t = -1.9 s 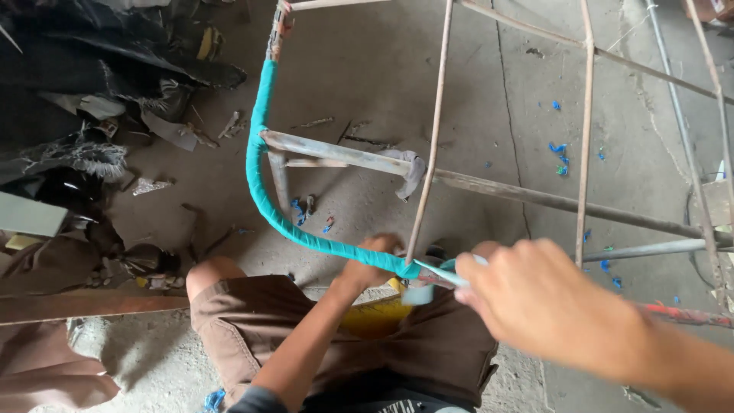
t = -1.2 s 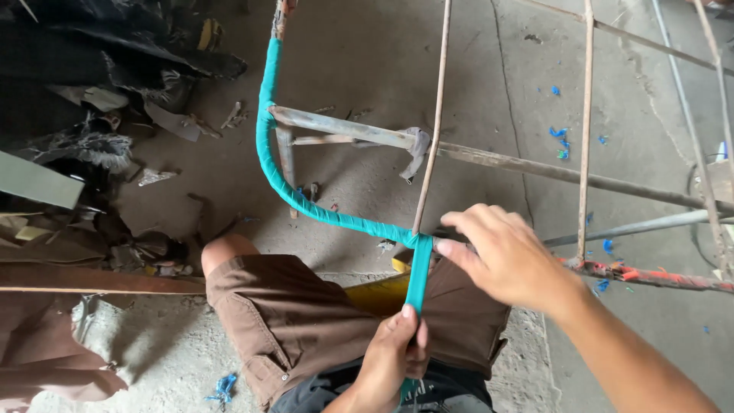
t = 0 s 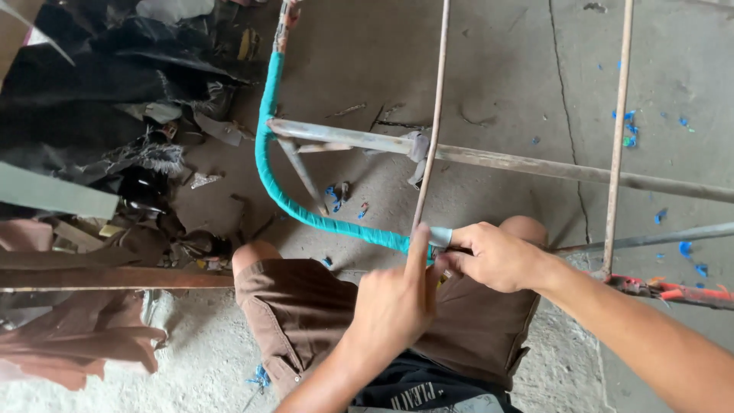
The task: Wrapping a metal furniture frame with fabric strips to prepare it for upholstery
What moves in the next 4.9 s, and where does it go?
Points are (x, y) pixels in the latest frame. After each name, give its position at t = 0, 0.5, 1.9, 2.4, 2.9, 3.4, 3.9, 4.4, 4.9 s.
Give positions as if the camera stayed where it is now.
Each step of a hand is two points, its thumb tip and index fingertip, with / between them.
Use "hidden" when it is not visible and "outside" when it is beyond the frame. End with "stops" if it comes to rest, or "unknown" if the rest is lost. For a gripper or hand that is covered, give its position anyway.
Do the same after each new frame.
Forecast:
teal fabric strip: (438, 239) (448, 279) (430, 249) (440, 248) (436, 290) (419, 296) (448, 223) (433, 228) (439, 245)
left hand: (433, 268)/(429, 237) (445, 305)/(451, 342) (412, 274)/(412, 271) (440, 265)/(431, 253) (442, 300)/(453, 340) (409, 329)/(405, 365) (450, 210)/(438, 228) (426, 231)/(429, 216) (424, 276)/(435, 277)
right hand: (439, 259)/(450, 273) (456, 264)/(435, 265) (437, 267)/(455, 274) (447, 269)/(451, 260) (447, 270)/(430, 242) (450, 269)/(442, 245) (429, 246)/(469, 277) (438, 251)/(461, 267) (450, 259)/(456, 267)

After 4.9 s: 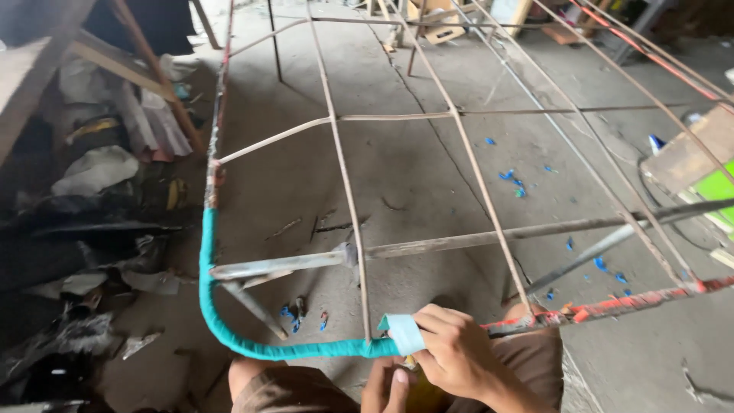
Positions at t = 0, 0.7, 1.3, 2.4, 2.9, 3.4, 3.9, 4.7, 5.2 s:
teal fabric strip: (401, 334) (404, 346) (415, 375) (420, 316) (421, 337) (429, 384) (423, 340) (431, 323) (439, 368)
left hand: (398, 369)/(410, 367) (403, 343)/(413, 351) (421, 398)/(453, 412) (420, 306)/(421, 300) (431, 357)/(416, 334) outside unknown
right hand: (413, 344)/(420, 350) (470, 398)/(449, 384) (424, 348)/(416, 329) (417, 325)/(451, 351) (438, 353)/(444, 353) (437, 352)/(415, 324) (431, 334)/(443, 342) (427, 339)/(419, 324) (446, 348)/(416, 321)

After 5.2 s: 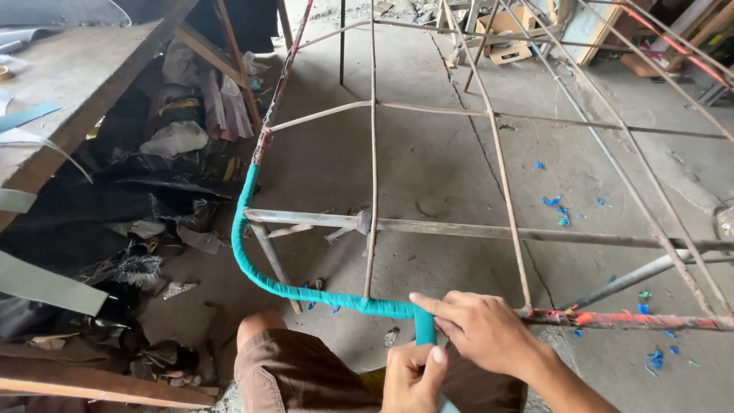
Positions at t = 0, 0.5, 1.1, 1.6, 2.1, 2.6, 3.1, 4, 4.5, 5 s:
teal fabric strip: (425, 330) (425, 308) (425, 286) (442, 297) (438, 315) (430, 330) (434, 343) (448, 291) (443, 323) (451, 335)
right hand: (440, 322)/(416, 292) (430, 324)/(434, 312) (418, 305)/(458, 326) (432, 306)/(457, 323) (457, 318)/(431, 311) (444, 319)/(439, 288) (440, 320)/(459, 308) (430, 298)/(478, 329) (470, 321)/(437, 302) (465, 332)/(459, 315)

